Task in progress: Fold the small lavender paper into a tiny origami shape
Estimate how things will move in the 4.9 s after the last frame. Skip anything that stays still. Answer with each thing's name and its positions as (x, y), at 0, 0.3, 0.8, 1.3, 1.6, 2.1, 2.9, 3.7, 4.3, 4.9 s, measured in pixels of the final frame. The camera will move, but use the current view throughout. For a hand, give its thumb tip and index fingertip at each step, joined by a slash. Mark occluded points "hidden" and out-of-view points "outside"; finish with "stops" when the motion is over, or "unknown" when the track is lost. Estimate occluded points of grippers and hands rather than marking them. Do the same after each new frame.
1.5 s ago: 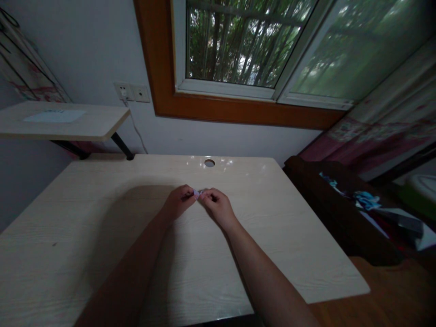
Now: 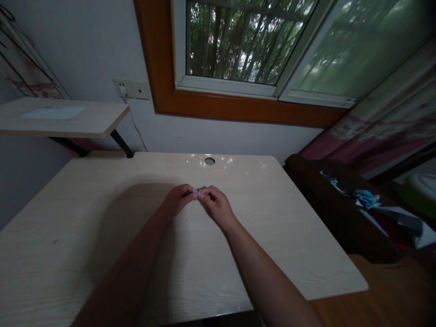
left hand: (196, 195)/(195, 199) (197, 195)/(195, 198) (197, 196)/(195, 199) (196, 194)/(194, 198) (197, 195)/(195, 199) (197, 194)/(196, 195) (197, 194)/(196, 191) (196, 194)/(195, 187) (197, 195)/(194, 188) (196, 195)/(196, 194)

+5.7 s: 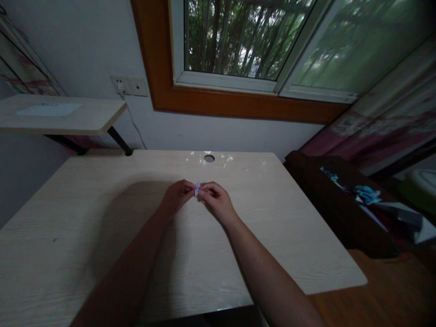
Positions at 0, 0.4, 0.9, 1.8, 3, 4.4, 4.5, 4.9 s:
right hand: (201, 193)/(201, 191) (201, 193)/(202, 189) (202, 192)/(203, 185) (203, 191)/(205, 187) (202, 191)/(205, 182) (203, 189)/(209, 184) (203, 189)/(208, 183) (201, 192)/(203, 183)

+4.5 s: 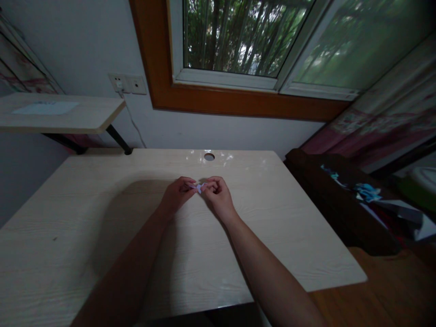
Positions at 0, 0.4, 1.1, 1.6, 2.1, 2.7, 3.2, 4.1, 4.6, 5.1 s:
right hand: (203, 188)/(208, 182) (200, 190)/(203, 181) (202, 189)/(208, 186) (200, 190)/(205, 182) (205, 185)/(200, 187) (205, 185)/(200, 188) (203, 187)/(200, 189) (201, 189)/(197, 191) stops

